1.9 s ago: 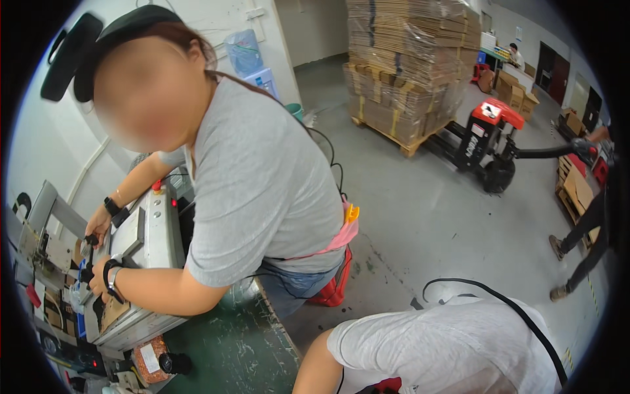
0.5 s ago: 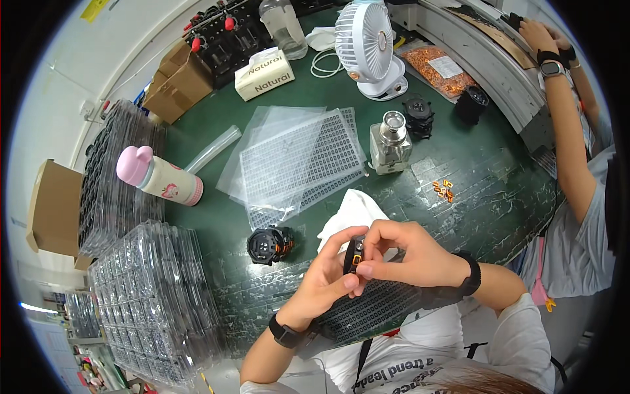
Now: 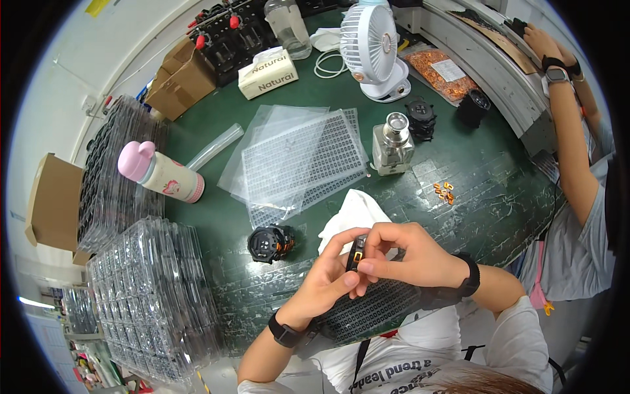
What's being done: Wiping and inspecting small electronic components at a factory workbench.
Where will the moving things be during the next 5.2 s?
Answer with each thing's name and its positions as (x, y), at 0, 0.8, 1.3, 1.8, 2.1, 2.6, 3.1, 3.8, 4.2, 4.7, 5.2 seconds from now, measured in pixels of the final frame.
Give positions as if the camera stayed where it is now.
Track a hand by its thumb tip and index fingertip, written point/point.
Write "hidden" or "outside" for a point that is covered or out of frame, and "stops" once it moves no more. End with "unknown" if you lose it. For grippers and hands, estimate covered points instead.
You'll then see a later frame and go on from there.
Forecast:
black watch case with orange button: (356, 254) (259, 244) (263, 245) (270, 242) (274, 237) (236, 244) (234, 243) stops
black watch case with orange button: hidden hidden hidden hidden hidden hidden (579, 217) (505, 190) (405, 265) (334, 249) (363, 246)
white wiping cloth: (354, 217) (354, 217) (354, 217) (354, 217) (354, 217) (354, 217) (354, 217) (348, 209) (346, 200) stops
stack of black and orange watch cases: (272, 243) (272, 243) (276, 245) (278, 242) (280, 240) (246, 248) (245, 243) stops
left hand: (358, 273)/(363, 227) (275, 257)/(258, 220) (280, 260)/(259, 221) (285, 252)/(261, 216) (288, 249)/(269, 208) (258, 257)/(227, 222) (224, 237)/(179, 216) (331, 252)/(338, 238) (358, 265)/(349, 237) (321, 225)/(325, 217) (355, 222)/(361, 206)
right hand: (365, 268)/(374, 261) (368, 255)/(366, 253) (373, 236)/(365, 250) (376, 232)/(369, 253) (376, 229)/(372, 248) outside/(354, 343) unknown

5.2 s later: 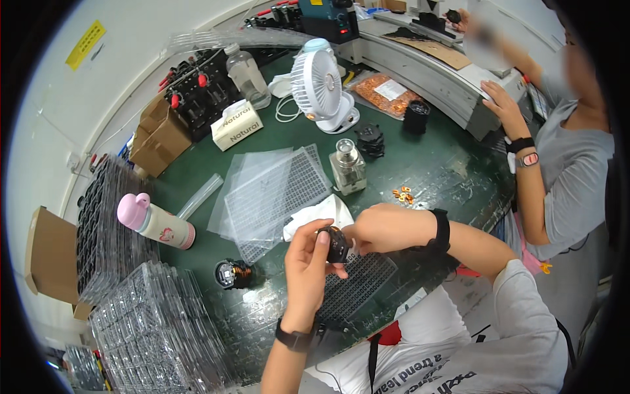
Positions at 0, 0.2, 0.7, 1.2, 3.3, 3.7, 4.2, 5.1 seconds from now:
black watch case with orange button: (333, 245) (330, 252) (325, 252) (321, 252) (329, 261) (329, 262) (331, 266) (314, 265)
left hand: (325, 232)/(329, 219) (329, 241)/(335, 231) (315, 244)/(320, 232) (315, 244)/(317, 231) (323, 247)/(327, 240) (321, 244)/(327, 239) (319, 251)/(323, 242) (298, 247)/(303, 239)
right hand: (366, 247)/(358, 242) (356, 243)/(354, 240) (354, 250)/(355, 246) (348, 217)/(347, 211) (344, 254)/(341, 248) (343, 256)/(343, 250) (345, 264)/(358, 253) (343, 243)/(344, 226)

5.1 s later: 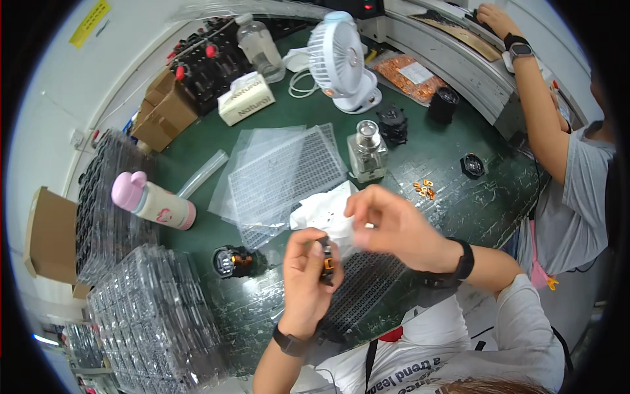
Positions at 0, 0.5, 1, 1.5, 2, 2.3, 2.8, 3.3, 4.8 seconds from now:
black watch case with orange button: (326, 261) (213, 263) (223, 261) stops
black watch case with orange button: (472, 165) (472, 165) (472, 165) (472, 165) (472, 165) (472, 165) (473, 167) (474, 169) (345, 242)
left hand: (311, 242)/(317, 233) (203, 245)/(205, 242) (213, 242)/(214, 238) (170, 249)/(164, 237) (289, 254)/(281, 238) (340, 290)/(332, 266) (328, 288)/(324, 273) (325, 268)/(324, 252) (343, 254)/(329, 232)
right hand: (363, 244)/(366, 224) outside unknown

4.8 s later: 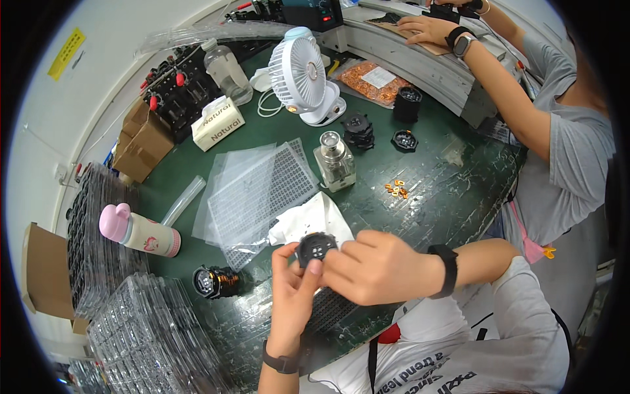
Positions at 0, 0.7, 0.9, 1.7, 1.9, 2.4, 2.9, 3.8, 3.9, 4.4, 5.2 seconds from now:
black watch case with orange button: (316, 251) (300, 256) (317, 260) (315, 259) (314, 260) (315, 265) (316, 266) (316, 267) (316, 266) (317, 267) (321, 270)
left hand: (318, 262)/(303, 244) (294, 253)/(292, 235) (312, 258)/(309, 241) (309, 256)/(304, 243) (306, 253)/(303, 241) (311, 258)/(313, 245) (314, 258)/(320, 247) (317, 258)/(321, 246) stops
right hand: (342, 270)/(349, 269) (362, 256)/(348, 246) (359, 252)/(350, 243) (351, 247)/(349, 241) (346, 243)/(348, 235) (342, 264)/(339, 259) (342, 269)/(339, 264) (342, 269)/(338, 263) (342, 268)/(338, 261) (344, 273)/(351, 255) (343, 277)/(348, 250)

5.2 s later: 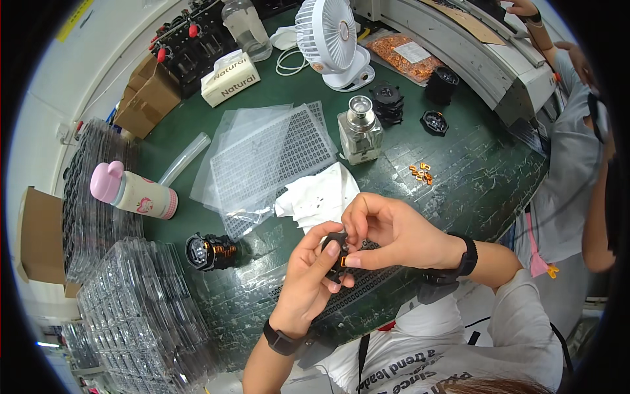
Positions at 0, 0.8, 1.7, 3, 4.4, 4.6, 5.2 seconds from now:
black watch case with orange button: (336, 256) (282, 230) (302, 246) (306, 255) (190, 254) stops
white wiping cloth: (317, 197) (327, 207) (310, 219) (310, 211) (326, 202) stops
left hand: (331, 241)/(338, 226) (271, 219)/(277, 205) (290, 225)/(298, 210) (293, 233)/(302, 215) (184, 242)/(181, 231) (186, 243)/(185, 233) (258, 238)/(258, 229)
right hand: (356, 265)/(366, 235) (346, 182)/(351, 170) (334, 231)/(306, 224) (335, 245)/(308, 237) (385, 132)/(389, 126) (435, 118)/(444, 103) (425, 139)/(431, 118)

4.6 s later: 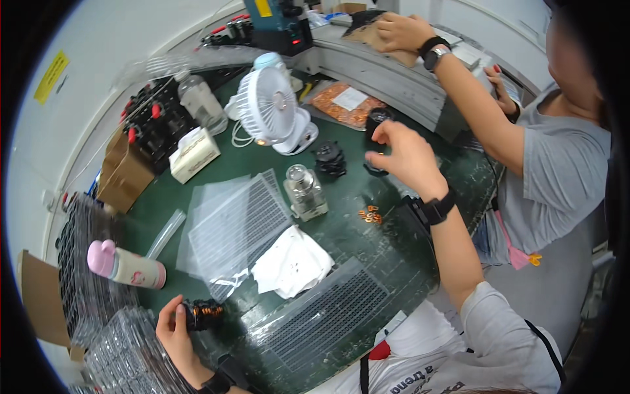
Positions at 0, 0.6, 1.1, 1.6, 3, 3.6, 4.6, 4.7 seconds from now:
black watch case with orange button: (376, 166) (369, 169) (295, 287) (270, 305) (275, 289) (272, 304) (289, 298) (290, 298)
left hand: (179, 308)/(177, 299) (236, 297)/(234, 290) (290, 293)/(280, 286) (254, 298)/(258, 291) (272, 287)/(271, 277) (266, 289)/(267, 275) (280, 285)/(287, 280) (280, 285)/(287, 279)
right hand: (374, 161)/(380, 144) (370, 181)/(373, 159) (325, 295)/(302, 263) (347, 288)/(327, 281) (314, 281)/(315, 277) (293, 287)/(291, 279) (304, 290)/(299, 286) (304, 290)/(299, 286)

